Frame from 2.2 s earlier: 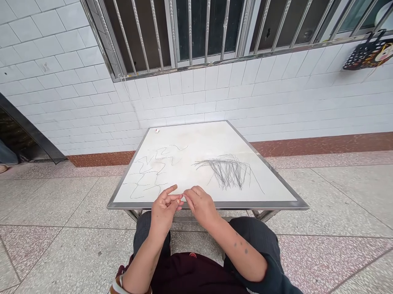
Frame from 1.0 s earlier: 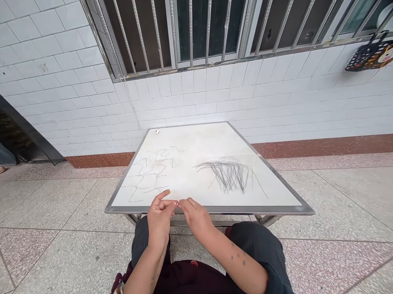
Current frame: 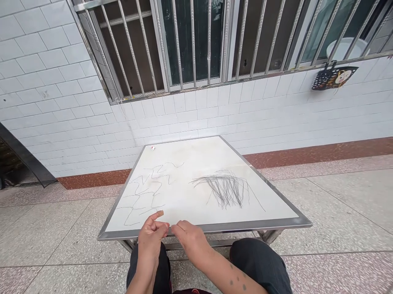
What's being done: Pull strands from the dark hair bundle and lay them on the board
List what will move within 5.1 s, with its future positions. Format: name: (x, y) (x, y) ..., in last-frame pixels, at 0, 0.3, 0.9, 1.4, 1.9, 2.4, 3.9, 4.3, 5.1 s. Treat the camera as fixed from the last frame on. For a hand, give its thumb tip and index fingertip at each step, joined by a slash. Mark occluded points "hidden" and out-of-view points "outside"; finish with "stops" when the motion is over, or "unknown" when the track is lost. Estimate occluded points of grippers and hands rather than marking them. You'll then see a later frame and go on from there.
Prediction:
thin dark strand: (171, 226) (170, 226) (174, 212) (174, 230) (171, 236) (170, 234) (170, 243) (175, 239) (184, 234)
left hand: (169, 222)/(163, 213) (170, 223)/(163, 212) (166, 223)/(163, 215) (172, 226)/(170, 219) (165, 226)/(161, 215) (164, 224)/(161, 216) (167, 225)/(168, 216) (171, 228)/(166, 213) (185, 238)/(177, 218)
right hand: (175, 233)/(174, 235) (176, 233)/(173, 234) (181, 221)/(177, 224) (176, 233)/(174, 238) (173, 238)/(172, 242) (174, 240)/(172, 241) (179, 247)/(172, 253) (180, 247)/(176, 254) (184, 227)/(184, 234)

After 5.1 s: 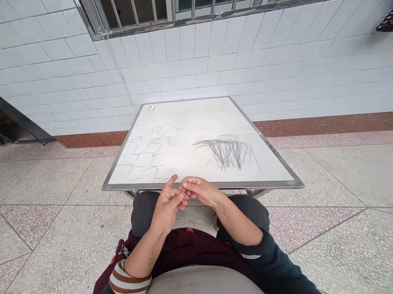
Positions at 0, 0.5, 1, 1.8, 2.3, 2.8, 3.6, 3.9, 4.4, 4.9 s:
thin dark strand: (182, 189) (181, 190) (181, 189) (169, 188) (168, 189) (168, 189) (171, 184) (166, 180) (171, 168) (163, 166)
left hand: (183, 192)/(176, 176) (184, 192)/(177, 176) (184, 193)/(179, 177) (164, 184)/(152, 170) (161, 182)/(150, 169) (161, 182)/(150, 170) (161, 182)/(155, 170) (149, 179)/(148, 171) (156, 181)/(155, 173) (148, 179)/(146, 172)
right hand: (183, 184)/(182, 189) (181, 183)/(182, 190) (182, 185)/(182, 191) (175, 190)/(172, 191) (175, 191)/(171, 191) (174, 193)/(171, 193) (175, 187)/(175, 189) (176, 185)/(173, 185) (178, 181)/(175, 181) (189, 172)/(187, 166)

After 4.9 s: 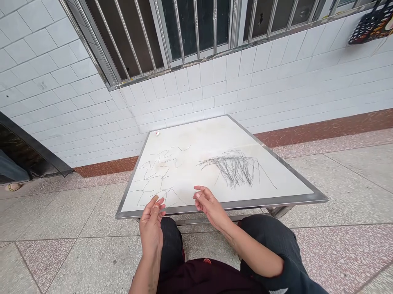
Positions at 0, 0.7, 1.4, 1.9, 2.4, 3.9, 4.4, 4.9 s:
thin dark strand: (172, 190) (185, 187) (181, 159) (181, 154) (181, 155) (184, 154) stops
thin dark strand: hidden hidden hidden hidden hidden hidden (229, 161) (228, 179)
left hand: (159, 205)/(157, 197) (171, 198)/(171, 192) (201, 220)/(206, 222) (201, 222)/(203, 226) (200, 220)/(204, 223) (196, 214)/(198, 219) (199, 216)/(201, 220) (197, 210)/(200, 210)
right hand: (198, 194)/(195, 188) (193, 201)/(190, 196) (194, 171)/(193, 171) (188, 160)/(190, 159) (187, 159)/(188, 159) (225, 160)/(229, 156) (226, 154)/(226, 153) (220, 160)/(218, 158)

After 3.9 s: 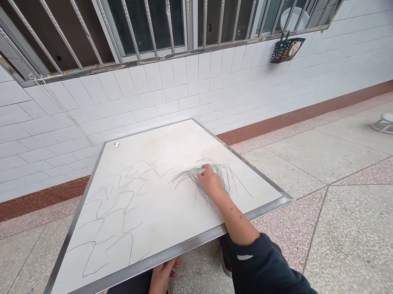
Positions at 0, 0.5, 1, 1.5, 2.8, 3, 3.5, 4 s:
thin dark strand: hidden (204, 177) (214, 216) (179, 287) outside outside outside outside
left hand: (176, 255)/(179, 258) (180, 256)/(182, 257) (178, 268)/(182, 261) outside/(147, 282) outside outside outside outside
right hand: (200, 175)/(202, 168) (201, 170)/(199, 167) (199, 190)/(195, 184) (186, 285)/(179, 274) outside outside outside outside

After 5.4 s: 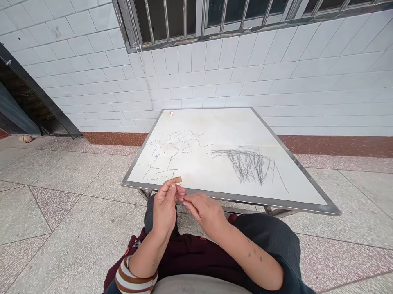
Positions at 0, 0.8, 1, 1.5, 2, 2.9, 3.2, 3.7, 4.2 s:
thin dark strand: (182, 200) (189, 206) (189, 203) (186, 202) (186, 190) (189, 193) (191, 192) (199, 195) (193, 190)
left hand: (175, 184)/(180, 181) (188, 189)/(194, 184) (186, 188)/(192, 183) (186, 188)/(191, 183) (177, 185)/(181, 179) (184, 189)/(189, 183) (186, 192)/(193, 191) (203, 203)/(207, 211) (189, 193)/(191, 187)
right hand: (188, 202)/(184, 200) (196, 207)/(195, 215) (198, 205)/(193, 211) (193, 207)/(189, 211) (210, 185)/(206, 177) (203, 195)/(191, 190) (213, 185)/(197, 185) (199, 192)/(196, 191) (199, 192)/(194, 191)

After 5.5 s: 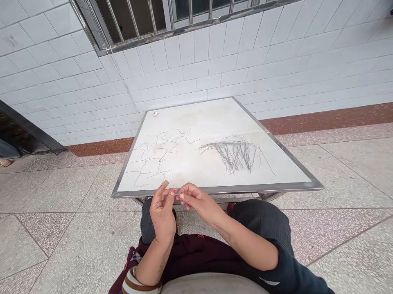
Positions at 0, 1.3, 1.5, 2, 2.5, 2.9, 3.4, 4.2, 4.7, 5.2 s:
thin dark strand: (177, 194) (178, 197) (176, 194) (177, 195) (176, 194) (175, 195) (177, 198) (187, 196) (192, 193) (189, 170)
left hand: (173, 192)/(166, 183) (176, 194)/(169, 184) (172, 192)/(166, 182) (174, 193)/(171, 186) (174, 192)/(169, 184) (171, 193)/(166, 184) (175, 196)/(170, 188) (185, 201)/(184, 189) (194, 206)/(191, 193) (191, 201)/(188, 193)
right hand: (180, 195)/(180, 197) (179, 197)/(180, 204) (181, 194)/(180, 199) (179, 196)/(178, 200) (179, 195)/(178, 200) (180, 196)/(174, 200) (180, 200)/(178, 203) (190, 185)/(187, 188) (194, 181)/(192, 181) (192, 173)/(193, 175)

